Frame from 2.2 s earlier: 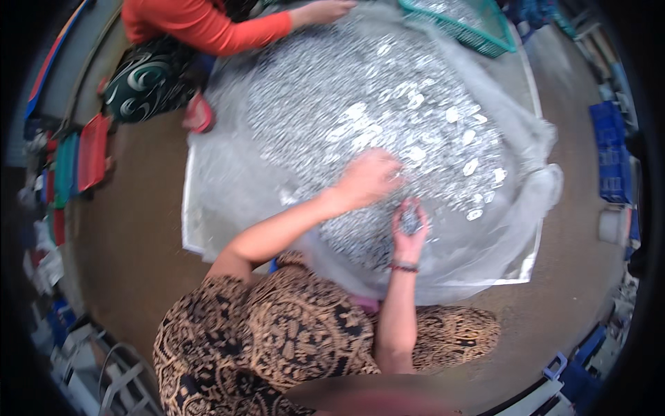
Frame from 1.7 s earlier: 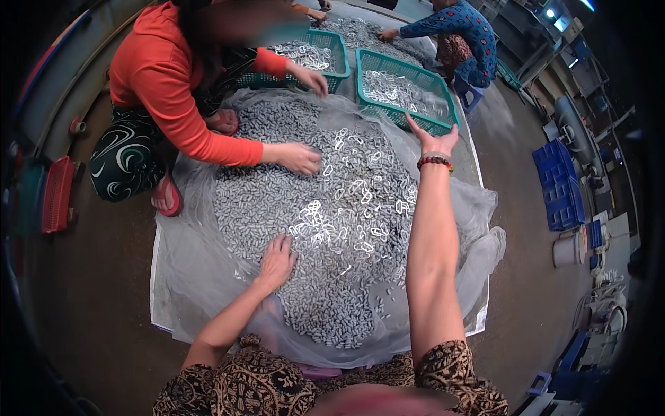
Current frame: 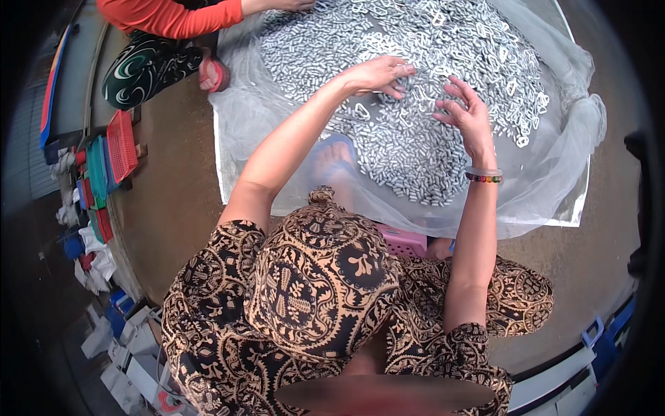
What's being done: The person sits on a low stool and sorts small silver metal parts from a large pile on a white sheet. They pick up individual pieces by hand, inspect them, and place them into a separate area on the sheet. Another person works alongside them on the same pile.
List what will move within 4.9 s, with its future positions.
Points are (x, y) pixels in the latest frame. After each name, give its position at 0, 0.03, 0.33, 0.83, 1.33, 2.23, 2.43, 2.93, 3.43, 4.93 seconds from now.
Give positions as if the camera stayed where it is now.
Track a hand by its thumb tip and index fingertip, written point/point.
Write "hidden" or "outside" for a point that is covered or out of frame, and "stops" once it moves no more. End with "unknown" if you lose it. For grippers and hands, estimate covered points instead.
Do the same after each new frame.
handful of silver metal buckles: hidden hidden hidden hidden hidden (445, 83) (438, 81) (444, 85) hidden (456, 103)
handful of silver metal buckles: hidden hidden hidden hidden hidden hidden (351, 79) (376, 80) hidden hidden
left hand: (416, 70)/(409, 76) (410, 69)/(404, 76) (364, 71)/(360, 72) (367, 120)/(361, 110) (386, 89)/(374, 85) (377, 70)/(383, 81) (345, 55)/(362, 67) (393, 88)/(382, 85) (389, 95)/(374, 97) (381, 82)/(373, 80)
right hand: (447, 101)/(449, 79) (446, 100)/(450, 77) (446, 98)/(450, 79) (406, 107)/(406, 100) (428, 98)/(434, 74) (461, 81)/(450, 70) (444, 81)/(438, 73) (459, 82)/(450, 78) (432, 111)/(439, 107) (455, 90)/(451, 66)

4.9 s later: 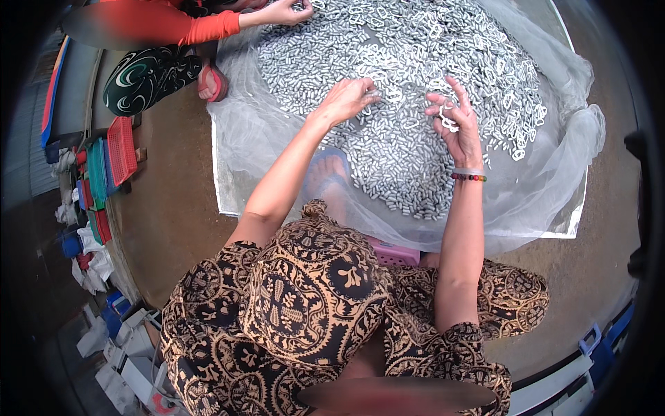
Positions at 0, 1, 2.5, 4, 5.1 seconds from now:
handful of silver metal buckles: (448, 116) hidden (428, 105) (438, 116) (396, 131)
left hand: (378, 98)/(371, 95) (387, 109)/(376, 106) (364, 106)/(364, 103) (367, 97)/(359, 89) (382, 110)/(378, 105)
right hand: (447, 104)/(443, 81) (412, 126)/(417, 121) (420, 117)/(423, 115) (435, 97)/(435, 105) (399, 134)/(394, 129)

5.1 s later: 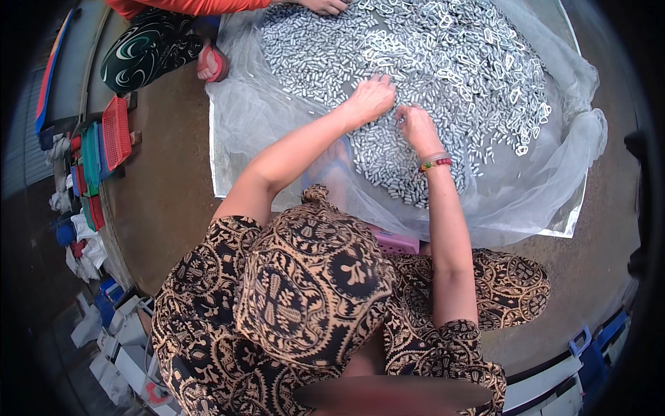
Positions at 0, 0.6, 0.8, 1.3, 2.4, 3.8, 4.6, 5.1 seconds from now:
handful of silver metal buckles: (401, 119) (461, 114) (445, 110) (415, 104) (467, 111) (465, 114) (485, 122) (477, 121)
left hand: (388, 96)/(384, 91) (359, 52)/(362, 75) (357, 47)/(362, 62) (401, 62)/(395, 51) (400, 85)/(400, 91) (384, 121)/(382, 124) (412, 86)/(406, 95) (414, 124)/(416, 107)
right hand: (404, 121)/(399, 116) (467, 99)/(452, 93) (443, 95)/(436, 92) (430, 87)/(416, 86) (472, 100)/(469, 97) (469, 100)/(466, 94) (499, 111)/(492, 107) (498, 117)/(482, 98)

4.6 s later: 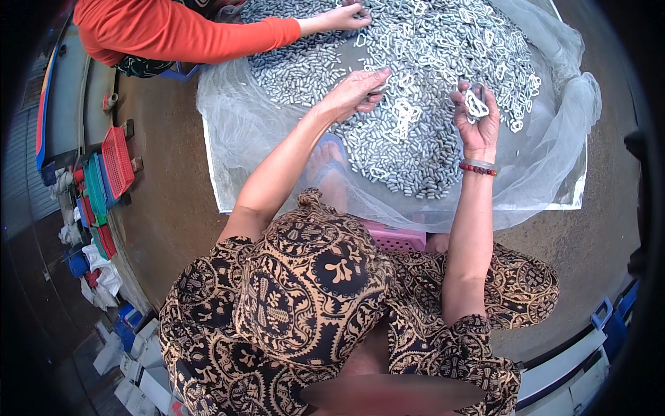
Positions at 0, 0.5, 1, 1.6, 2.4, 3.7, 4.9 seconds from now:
handful of silver metal buckles: hidden hidden hidden hidden hidden (425, 86) (444, 106)
handful of silver metal buckles: hidden hidden hidden hidden hidden (329, 87) (320, 105)
left hand: (389, 78)/(384, 88) (400, 118)/(400, 99) (435, 115)/(446, 88) (381, 171)/(395, 156) (347, 95)/(356, 87) (333, 64)/(346, 59) (330, 81)/(336, 94)
right hand: (488, 91)/(480, 88) (490, 98)/(468, 79) (442, 87)/(417, 73) unknown

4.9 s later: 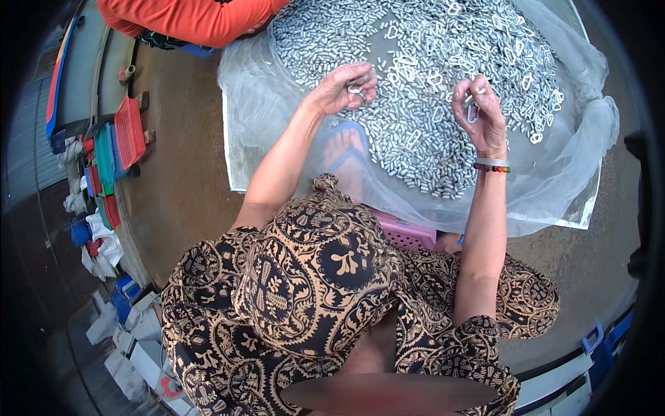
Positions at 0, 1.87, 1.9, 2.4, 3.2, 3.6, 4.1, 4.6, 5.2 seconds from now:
handful of silver metal buckles: (473, 106) (453, 110) (454, 108) (466, 105) (486, 101) (480, 97) (472, 93) (492, 103) hidden
handful of silver metal buckles: (355, 90) (372, 69) (372, 67) (369, 67) (369, 61) (374, 62) (379, 64) (369, 57) (366, 63)
left hand: (368, 68)/(371, 82) (386, 58)/(383, 61) (390, 59)/(385, 64) (377, 54)/(375, 56) (375, 41)/(381, 43) (414, 94)/(404, 86) (388, 71)/(391, 63) (376, 45)/(386, 41) (368, 46)/(379, 46)
right hand: (474, 94)/(476, 97) (445, 112)/(449, 109) (452, 106)/(454, 104) (434, 85)/(438, 74) (490, 85)/(484, 85) (449, 102)/(451, 95) (472, 83)/(473, 84) (499, 86)/(488, 77) (443, 70)/(439, 74)

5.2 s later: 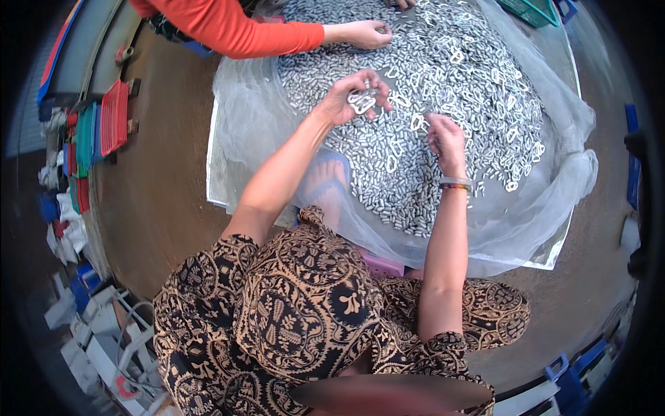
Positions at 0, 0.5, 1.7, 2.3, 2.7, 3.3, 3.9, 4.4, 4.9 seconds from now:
handful of silver metal buckles: hidden hidden hidden (440, 169) (433, 162) (443, 144) (471, 157) (441, 171) hidden
left hand: (367, 85)/(377, 86) (372, 147)/(383, 142) (386, 69)/(394, 57) (441, 181)/(442, 159) (404, 122)/(396, 95) (407, 103)/(410, 104) (394, 84)/(398, 101) (408, 94)/(391, 107) (397, 101)/(380, 105)
right hand: (432, 116)/(427, 118) (413, 117)/(411, 122) (377, 153)/(391, 146) (459, 146)/(440, 132) (443, 145)/(433, 135) (462, 128)/(448, 119) (491, 138)/(477, 143) (430, 155)/(430, 157) (397, 174)/(403, 164)

